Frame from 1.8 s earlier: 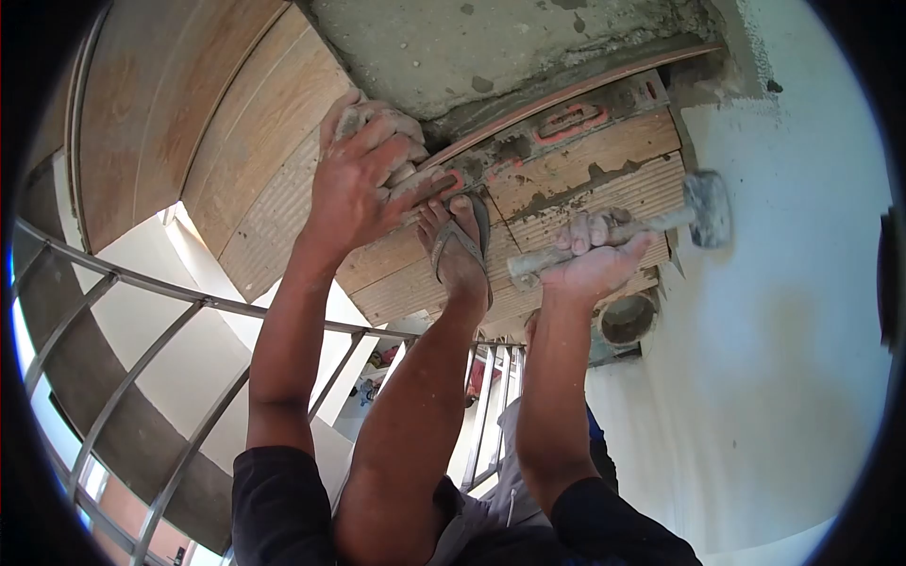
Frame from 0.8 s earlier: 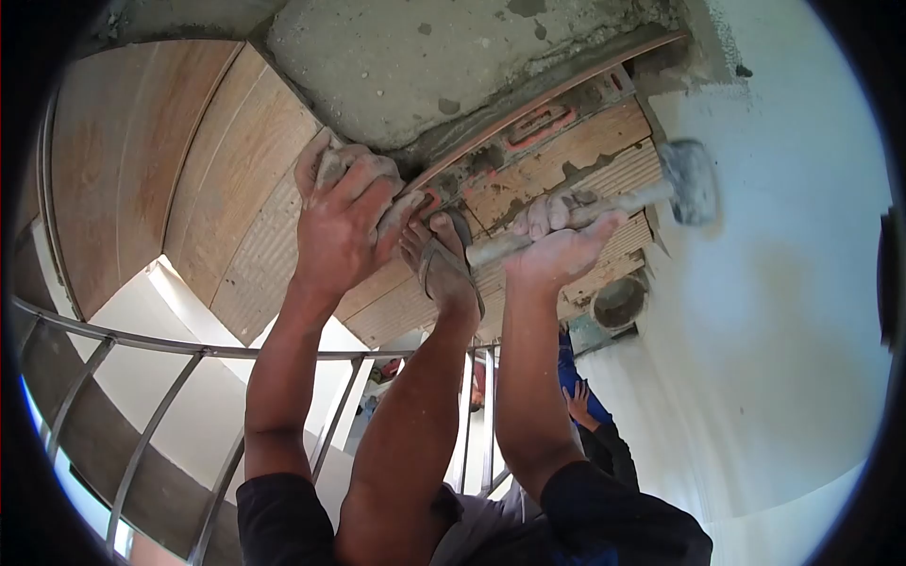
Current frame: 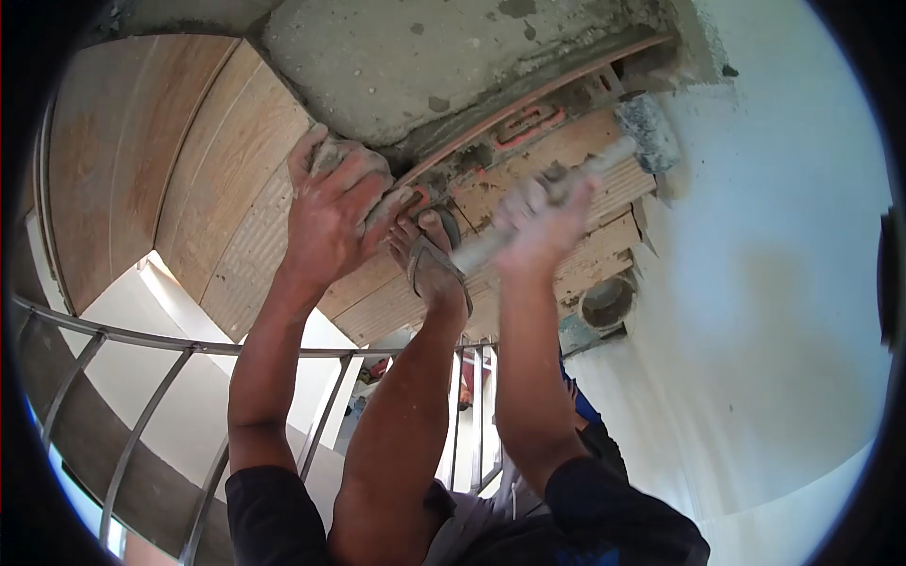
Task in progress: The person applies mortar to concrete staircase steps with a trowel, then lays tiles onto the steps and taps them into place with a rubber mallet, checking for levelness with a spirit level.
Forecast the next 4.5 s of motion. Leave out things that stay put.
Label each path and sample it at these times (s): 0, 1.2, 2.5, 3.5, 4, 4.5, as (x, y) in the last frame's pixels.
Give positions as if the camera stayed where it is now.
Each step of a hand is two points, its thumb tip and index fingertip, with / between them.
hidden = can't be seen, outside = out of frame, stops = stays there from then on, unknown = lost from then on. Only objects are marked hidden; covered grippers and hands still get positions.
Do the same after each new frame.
rubber mallet: (597, 167) (614, 198) (605, 186) (569, 156) (602, 162) (605, 211)
right hand: (603, 183)/(541, 182) (629, 210)/(575, 190) (599, 211)/(554, 211) (577, 168)/(536, 166) (601, 181)/(561, 170) (610, 209)/(569, 191)

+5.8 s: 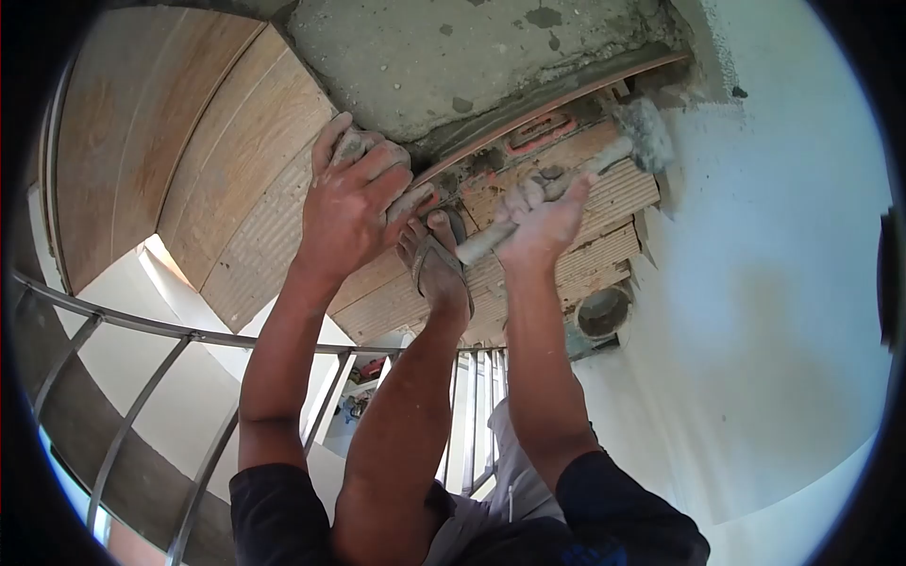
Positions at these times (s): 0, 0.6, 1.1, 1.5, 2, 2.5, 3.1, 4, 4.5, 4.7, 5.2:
rubber mallet: (596, 167) (595, 161) (625, 178) (630, 210) (607, 163) (613, 183) (624, 217) (591, 155) (624, 215) (589, 190) (619, 235)
right hand: (602, 177)/(551, 179) (608, 179)/(561, 164) (629, 196)/(577, 183) (640, 219)/(598, 204) (614, 169)/(557, 156) (610, 189)/(562, 178) (618, 205)/(576, 189) (596, 167)/(562, 165) (627, 221)/(592, 203) (592, 202)/(546, 203) (635, 235)/(592, 224)

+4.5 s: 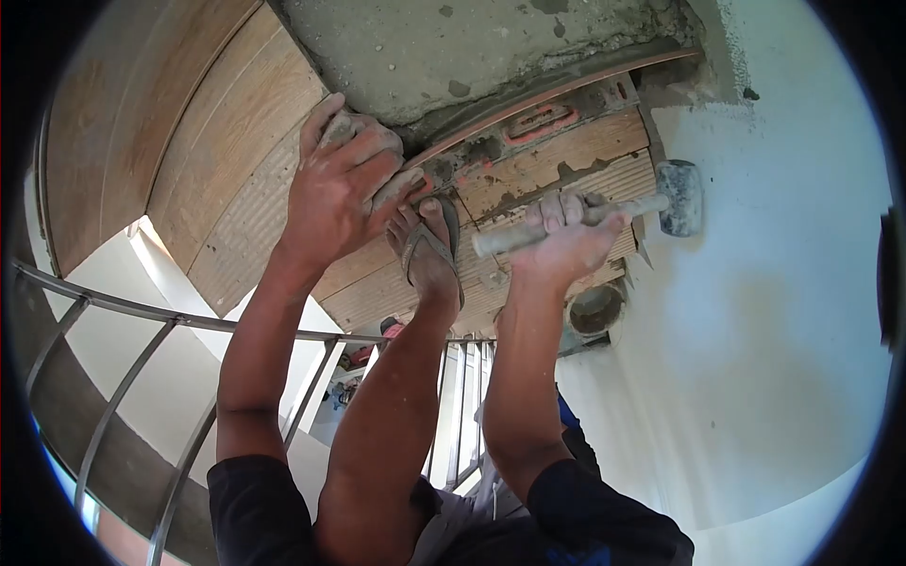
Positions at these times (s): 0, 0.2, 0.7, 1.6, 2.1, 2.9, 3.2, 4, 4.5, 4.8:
rubber mallet: (623, 212) (588, 184) (617, 232) (603, 216) (583, 164) (612, 205) (604, 208) (603, 185) (594, 257) (628, 238)
left hand: (404, 178)/(392, 165) (401, 178)/(387, 164) (397, 185)/(382, 160) (405, 193)/(390, 168) (399, 192)/(387, 168) (398, 185)/(390, 165) (398, 183)/(388, 161) (397, 187)/(384, 154) (390, 184)/(377, 152) (392, 181)/(389, 160)
right hand: (626, 219)/(591, 198) (590, 196)/(542, 195) (633, 233)/(589, 220) (611, 219)/(569, 210) (605, 177)/(557, 169) (608, 215)/(568, 203) (603, 200)/(552, 193) (601, 197)/(558, 203) (590, 276)/(560, 285) (639, 242)/(593, 218)

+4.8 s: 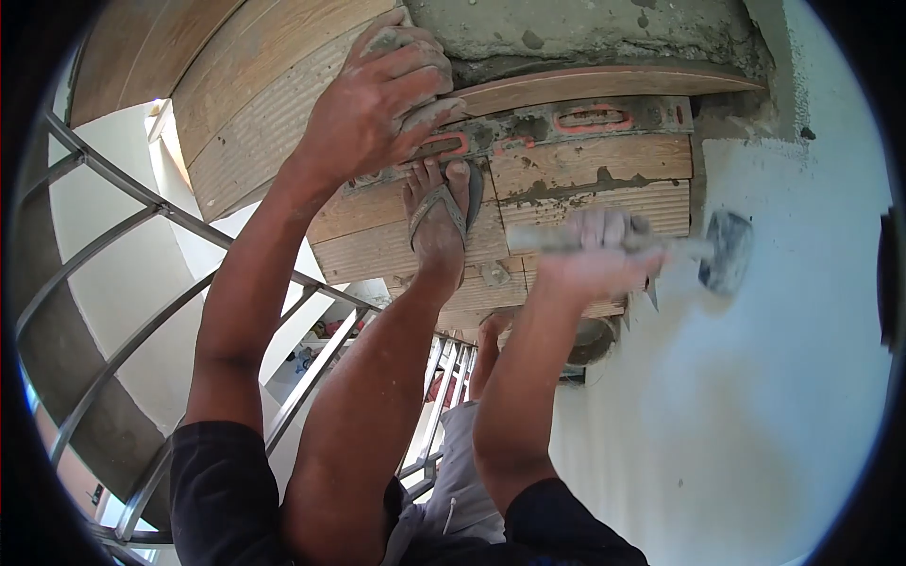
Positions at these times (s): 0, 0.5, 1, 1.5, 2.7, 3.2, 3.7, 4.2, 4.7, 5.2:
rubber mallet: (662, 248) (644, 193) (645, 277) (619, 291) (592, 221) (586, 226) (641, 240) (614, 195) (593, 195) (593, 198)
left hand: (437, 109)/(443, 82) (428, 106)/(435, 75) (429, 116)/(432, 79) (434, 109)/(430, 66) (518, 243)/(533, 198) (519, 245)/(533, 198) (522, 240)/(534, 196) (495, 253)/(505, 216) (497, 263)/(498, 216) (512, 269)/(503, 224)
right hand: (673, 255)/(632, 218) (662, 208)/(605, 180) (636, 300)/(611, 299) (608, 321)/(591, 331) (580, 250)/(588, 247) (580, 255)/(591, 252) (625, 271)/(633, 267) (632, 228)/(648, 217) (618, 220)/(629, 196) (644, 239)/(668, 237)

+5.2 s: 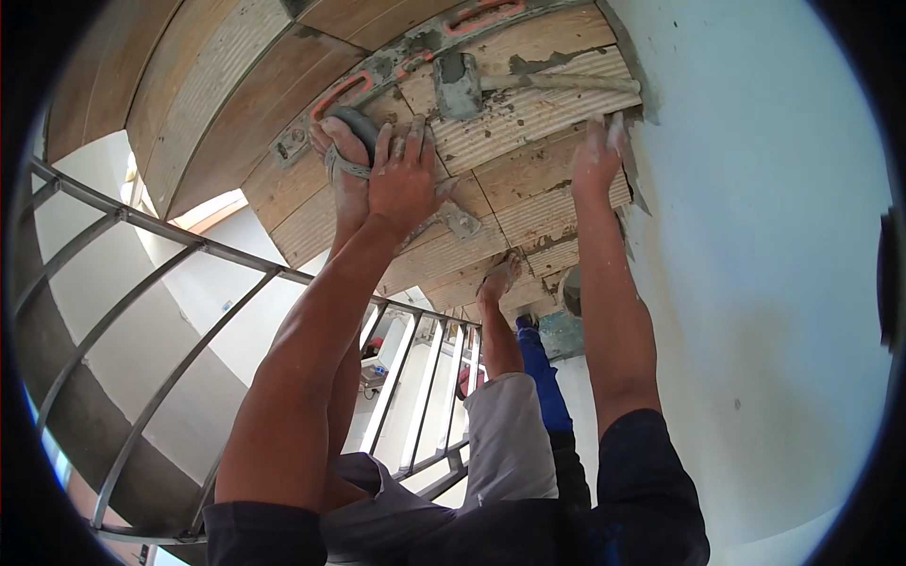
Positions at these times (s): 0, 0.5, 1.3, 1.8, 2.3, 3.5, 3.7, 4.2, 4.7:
left hand: (451, 186)/(427, 141) (449, 183)/(429, 143) (456, 180)/(432, 120) (466, 294)/(449, 236) (716, 490)/(716, 412) unknown
right hand: (587, 112)/(620, 112) (570, 110)/(595, 108) (572, 115)/(617, 118) (607, 367)/(614, 302) unknown

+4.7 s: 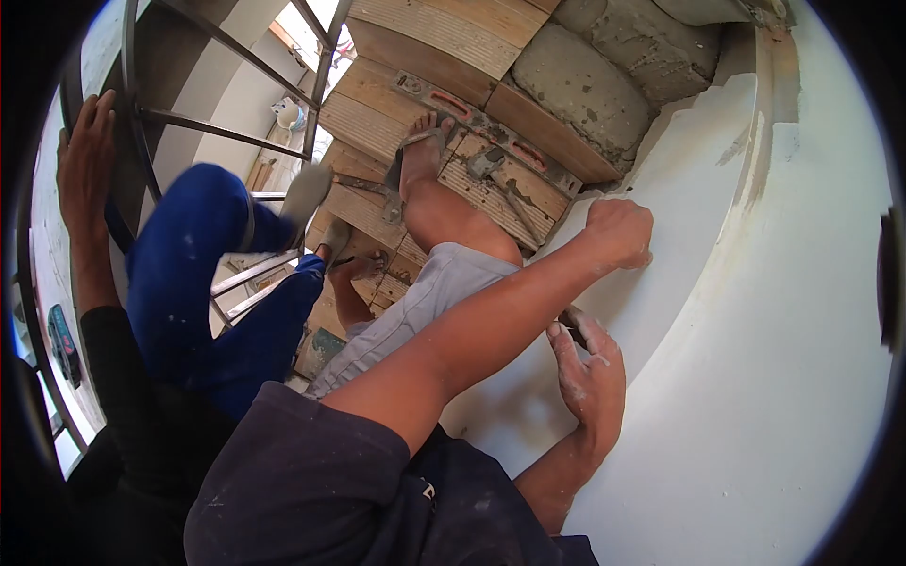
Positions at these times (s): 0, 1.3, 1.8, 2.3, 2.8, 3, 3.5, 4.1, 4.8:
left hand: (633, 252)/(630, 238) (624, 245)/(624, 233) (618, 220)/(619, 217) (590, 246)/(614, 217) (416, 106)/(410, 80) (416, 104)/(406, 73) (415, 102)/(407, 73) (434, 102)/(439, 80) (499, 84)/(513, 79)
right hand: (555, 328)/(563, 312) (567, 347)/(571, 324) (575, 342)/(581, 310) (576, 340)/(588, 311) (510, 211)/(528, 206) (534, 170)/(542, 176) (549, 167)/(542, 164) (501, 197)/(518, 193) (539, 180)/(527, 158)

